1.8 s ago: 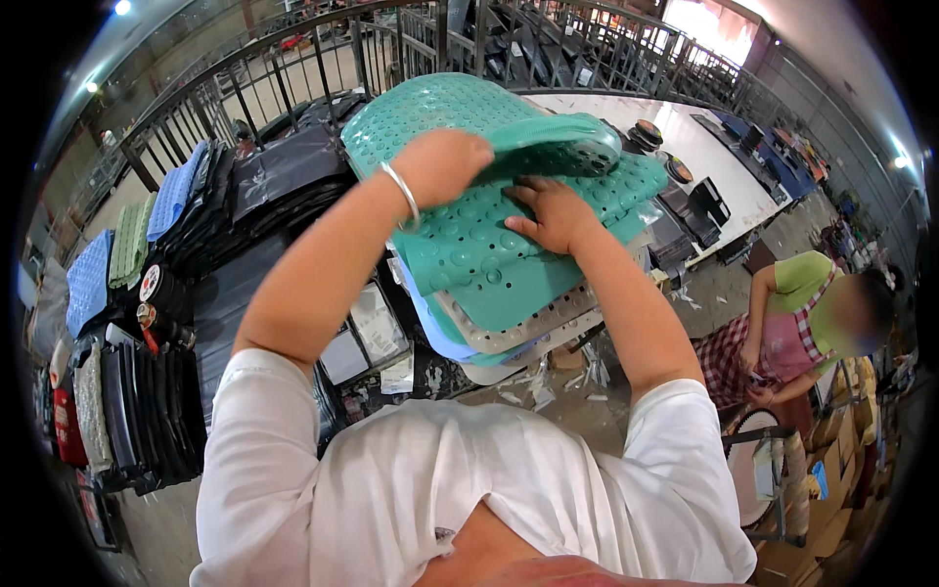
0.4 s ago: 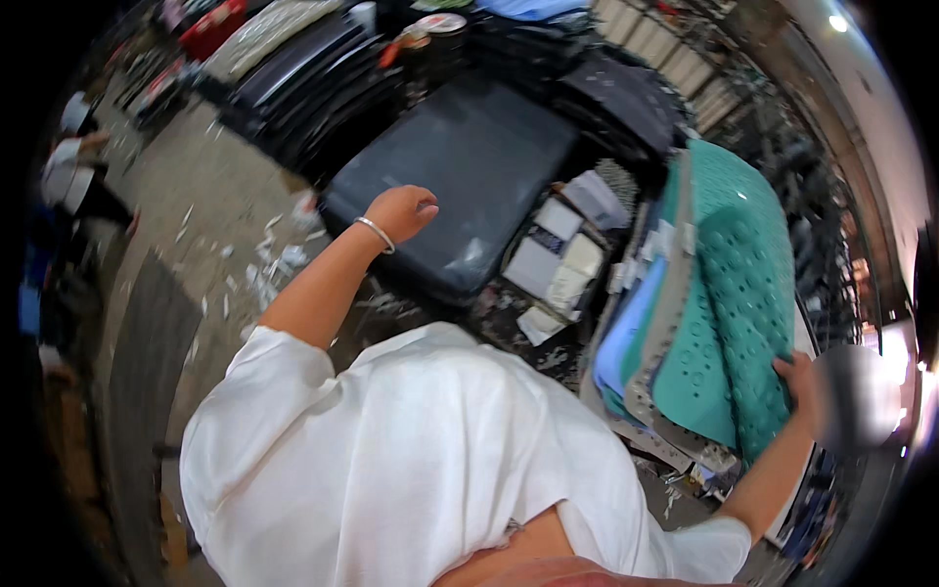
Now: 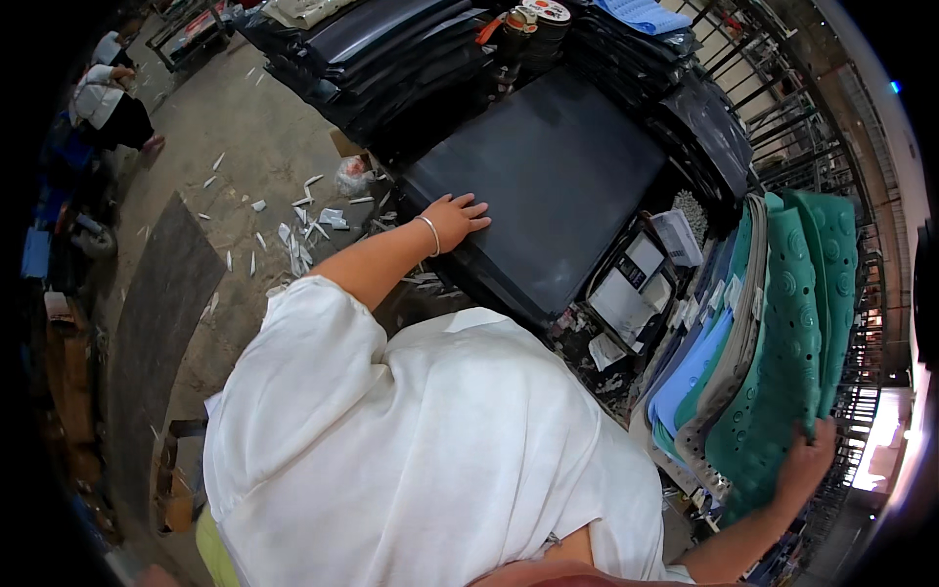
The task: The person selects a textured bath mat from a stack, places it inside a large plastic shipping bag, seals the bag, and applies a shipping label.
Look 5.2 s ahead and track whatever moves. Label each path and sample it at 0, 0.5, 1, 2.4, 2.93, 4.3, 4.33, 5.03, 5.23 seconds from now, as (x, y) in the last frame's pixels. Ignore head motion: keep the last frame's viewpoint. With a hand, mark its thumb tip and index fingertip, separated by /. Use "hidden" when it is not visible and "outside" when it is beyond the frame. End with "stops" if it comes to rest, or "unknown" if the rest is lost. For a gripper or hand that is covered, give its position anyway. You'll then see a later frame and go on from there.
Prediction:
green textured bath mat: (785, 345) (485, 259) (537, 309) (512, 249) hidden hidden hidden hidden hidden
dark gray plastic shipping bag: (540, 191) (580, 160) (565, 161) (569, 150) (619, 146) (551, 195) (551, 195) (550, 187) (551, 183)
left hand: (458, 231)/(488, 219) (533, 160)/(531, 163) (552, 230)/(564, 220) (458, 179)/(460, 182) outside (407, 214)/(436, 228) (405, 214)/(435, 228) (425, 187)/(415, 171) (454, 212)/(452, 168)
right hand: (800, 430)/(808, 419) (537, 348)/(545, 343) (545, 324)/(562, 332) (631, 252)/(632, 255) (831, 175)/(816, 159) (519, 436)/(532, 429) (526, 433)/(543, 424) (558, 303)/(576, 302) (518, 283)/(554, 261)

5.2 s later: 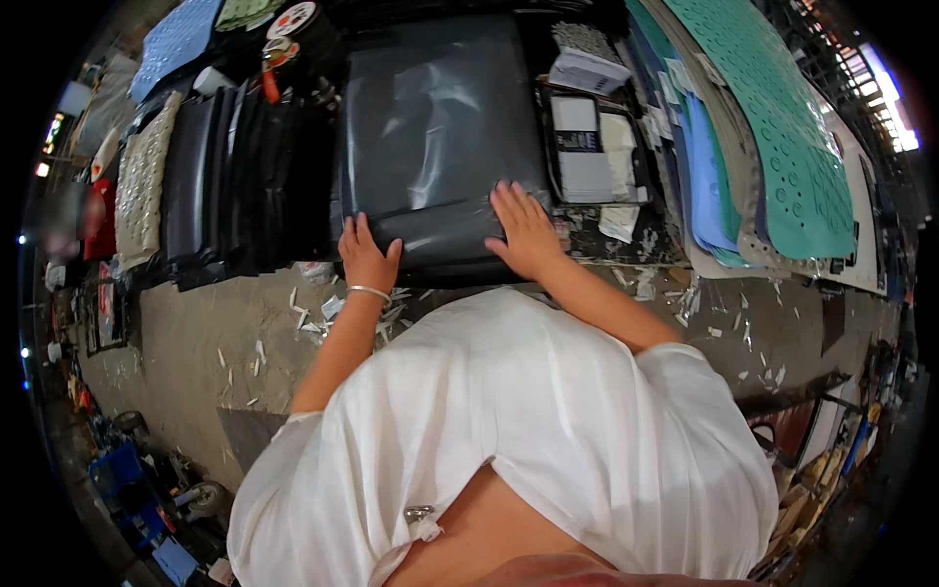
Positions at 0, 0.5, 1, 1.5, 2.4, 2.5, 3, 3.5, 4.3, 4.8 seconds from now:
dark gray plastic shipping bag: (437, 139) (442, 136) (442, 136) (442, 136) (442, 136) (442, 136) (442, 136) (442, 136) (436, 139) (456, 41)
white shipping label: (619, 222) (619, 222) (627, 215) (614, 205) (568, 198) (565, 197) (492, 215) (458, 250) (476, 165) (591, 161)
left hand: (393, 240)/(356, 213) (398, 211)/(352, 193) (470, 232)/(466, 190) (556, 241)/(554, 244) (509, 233)/(511, 242) (505, 232)/(507, 241) (498, 239)/(503, 243) (413, 281)/(411, 283) (367, 224)/(350, 218) outside
right hand: (494, 243)/(503, 197) (620, 237)/(627, 228) (633, 221)/(634, 222) (604, 262)/(609, 257) (571, 260)/(570, 254) (568, 260)/(567, 254) (515, 259)/(510, 241) (511, 217)/(505, 225) (451, 209)/(450, 168) (528, 272)/(512, 254)

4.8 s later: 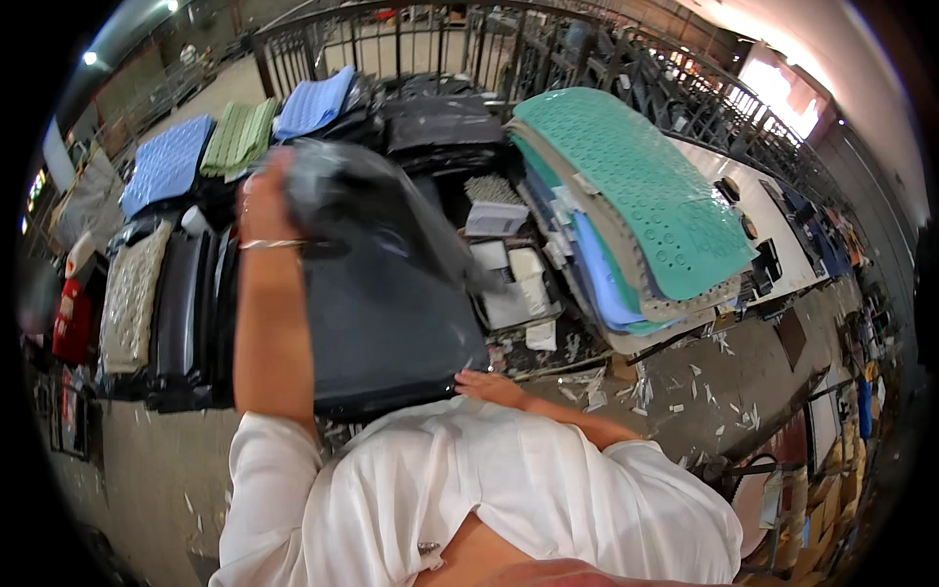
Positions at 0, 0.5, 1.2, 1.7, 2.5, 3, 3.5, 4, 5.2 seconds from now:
green textured bath mat: (646, 183) (646, 183) (646, 183) (636, 198) (655, 233) (694, 194) (663, 216) (632, 220) (648, 226)
small clear plastic packet: hidden hidden (530, 275) (530, 275) (518, 276) (579, 196) hidden hidden hidden
right hand: (469, 398)/(452, 387) (679, 238)/(684, 223) (709, 283)/(708, 244) (735, 232)/(727, 223) (744, 281)/(744, 275) (799, 286)/(802, 278) (776, 237)/(781, 239) (654, 196)/(665, 188) (705, 239)/(698, 223)

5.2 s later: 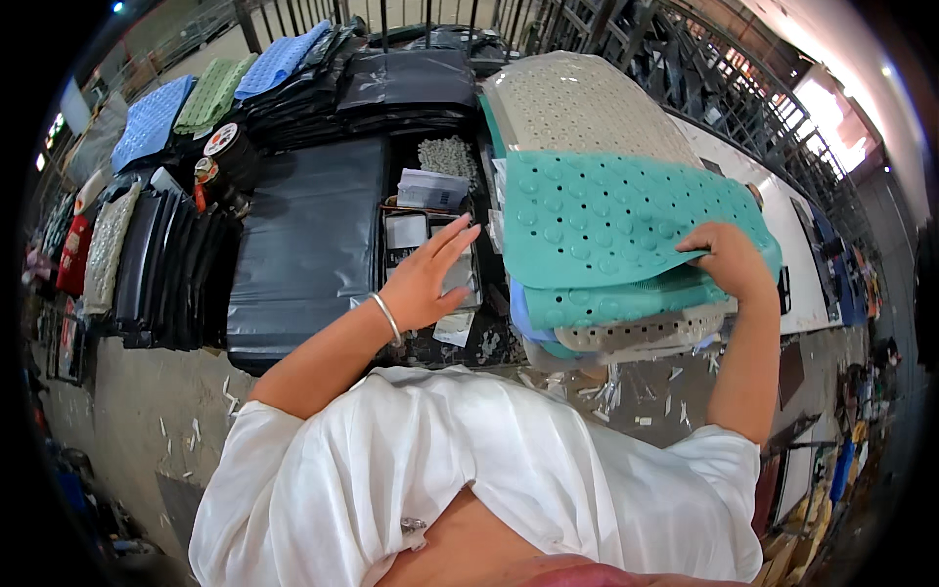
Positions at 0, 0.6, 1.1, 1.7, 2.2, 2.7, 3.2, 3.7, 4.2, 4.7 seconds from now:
green textured bath mat: (624, 232) (639, 234) (617, 186) (353, 254) (313, 334) (357, 331) (359, 311) (335, 329) (341, 331) (256, 45)
dark gray plastic shipping bag: (308, 242) (308, 242) (308, 242) (307, 256) (284, 214) (292, 216) (284, 213) (292, 212) (314, 218) (261, 240)
left hand: (465, 291)/(481, 230) (510, 284)/(537, 242) (312, 301)/(309, 281) (294, 320)/(303, 309) (267, 264)/(274, 264) (276, 292)/(268, 270) (296, 319)/(295, 320) (284, 325)/(293, 326) (266, 310)/(273, 312) (71, 244)/(75, 255)
right hand: (685, 270)/(683, 245) (717, 298)/(707, 258) (695, 208)/(695, 195) (407, 348)/(413, 329) (348, 392)/(365, 386) (348, 345)/(369, 341) (344, 311)/(368, 302) (332, 273)/(357, 257) (394, 261)/(401, 262) (375, 48)/(366, 51)

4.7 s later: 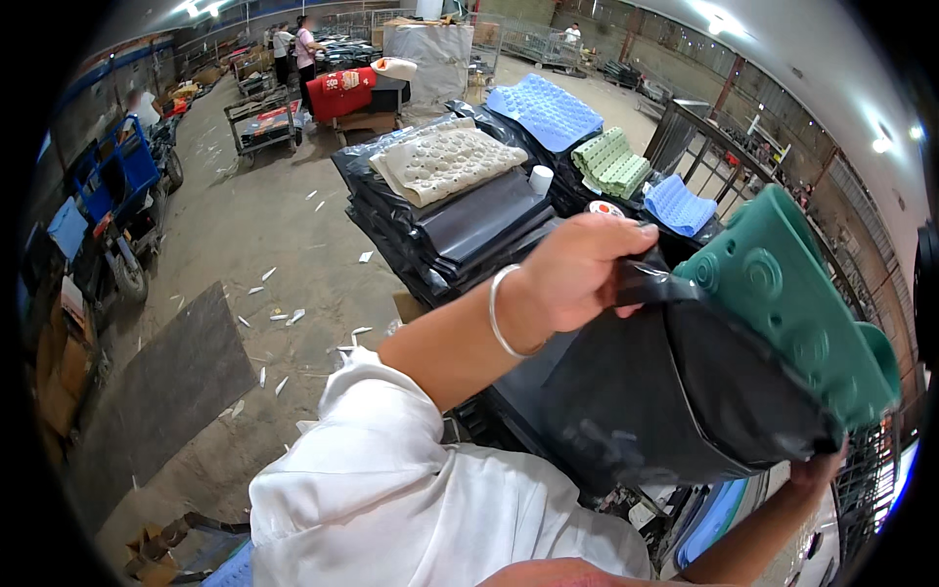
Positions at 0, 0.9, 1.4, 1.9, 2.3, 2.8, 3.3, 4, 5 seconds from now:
dark gray plastic shipping bag: (668, 389) (589, 384) (587, 389) (587, 389) (582, 383) (579, 373) stops
white shipping label: (638, 508) (638, 508) (638, 508) (638, 508) (638, 508) (638, 508) (632, 499) (655, 475) (678, 413)
left hand: (642, 223)/(646, 246) (462, 417)/(476, 406) (473, 402)/(500, 419) (470, 404)/(494, 420) (495, 383)/(487, 374) (522, 415)/(525, 373) (537, 424)/(543, 387) (615, 470)/(611, 472) (446, 433)/(443, 431)
right hand: (828, 401)/(818, 385) (597, 516)/(605, 510) (585, 514)/(587, 518) (599, 506)/(599, 487) (611, 463)/(612, 471) (579, 475)/(608, 462) (630, 503)/(634, 501) (627, 500)/(634, 498) (672, 433)/(675, 423)

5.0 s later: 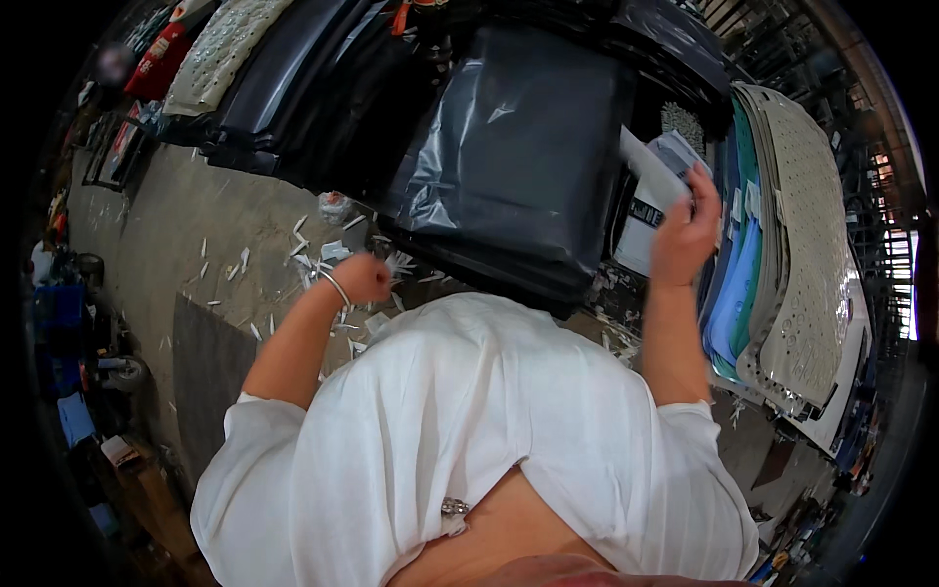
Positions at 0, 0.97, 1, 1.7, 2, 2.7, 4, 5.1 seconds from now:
beige textured bath mat: (803, 242) (803, 242) (803, 242) (803, 242) (803, 242) (817, 250) (827, 293) (824, 308)
dark gray plastic shipping bag: (514, 154) (582, 89) (600, 69) (139, 351) (75, 127) hidden hidden hidden
white shipping label: (654, 173) (650, 194) (682, 189) hidden hidden hidden hidden hidden
white shipping label: hidden hidden hidden hidden hidden (747, 198) (636, 291) (643, 292)
left hand: (383, 292)/(380, 290) outside outside (76, 334)/(82, 344) unknown
right hand: (653, 203)/(654, 188) (532, 304)/(533, 274) (533, 303)/(534, 273) (774, 357)/(814, 343) (752, 353)/(803, 332) (838, 336)/(834, 336) (840, 348)/(838, 346) (811, 351)/(818, 340)

